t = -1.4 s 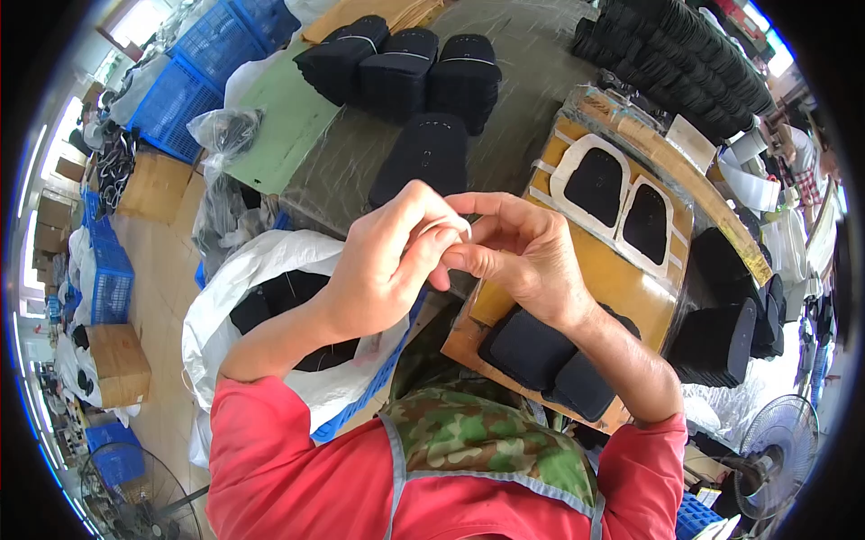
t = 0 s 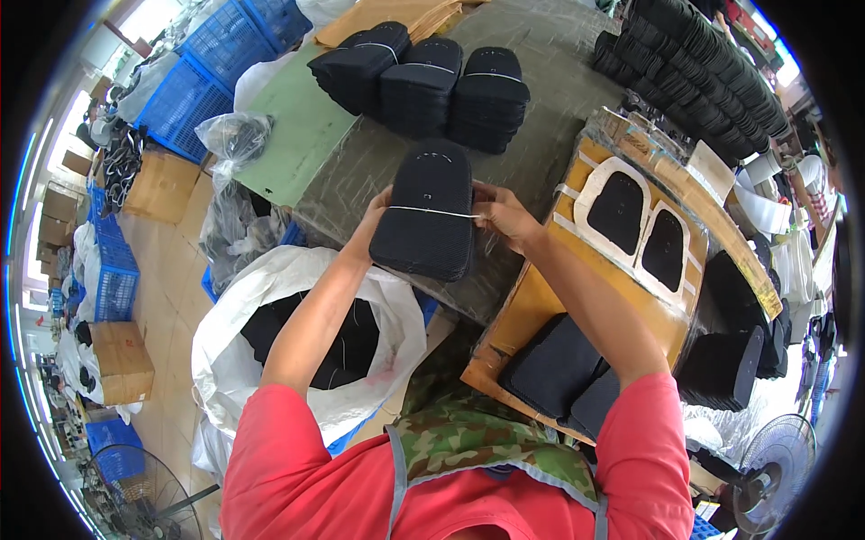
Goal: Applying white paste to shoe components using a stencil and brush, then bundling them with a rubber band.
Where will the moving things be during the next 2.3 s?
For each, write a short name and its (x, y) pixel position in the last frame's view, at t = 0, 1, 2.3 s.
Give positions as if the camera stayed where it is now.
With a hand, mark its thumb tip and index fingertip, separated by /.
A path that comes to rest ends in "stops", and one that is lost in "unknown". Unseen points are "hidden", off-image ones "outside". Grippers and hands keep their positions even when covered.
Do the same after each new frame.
stack of black fabric shoe pieces: (424, 213) (437, 248) (322, 140)
white rubber band: (432, 211) (441, 312) (327, 126)
left hand: (413, 208)/(420, 189) (415, 222)/(429, 208) (284, 173)/(296, 163)
right hand: (469, 213)/(464, 185) (480, 238)/(449, 187) (336, 144)/(348, 160)

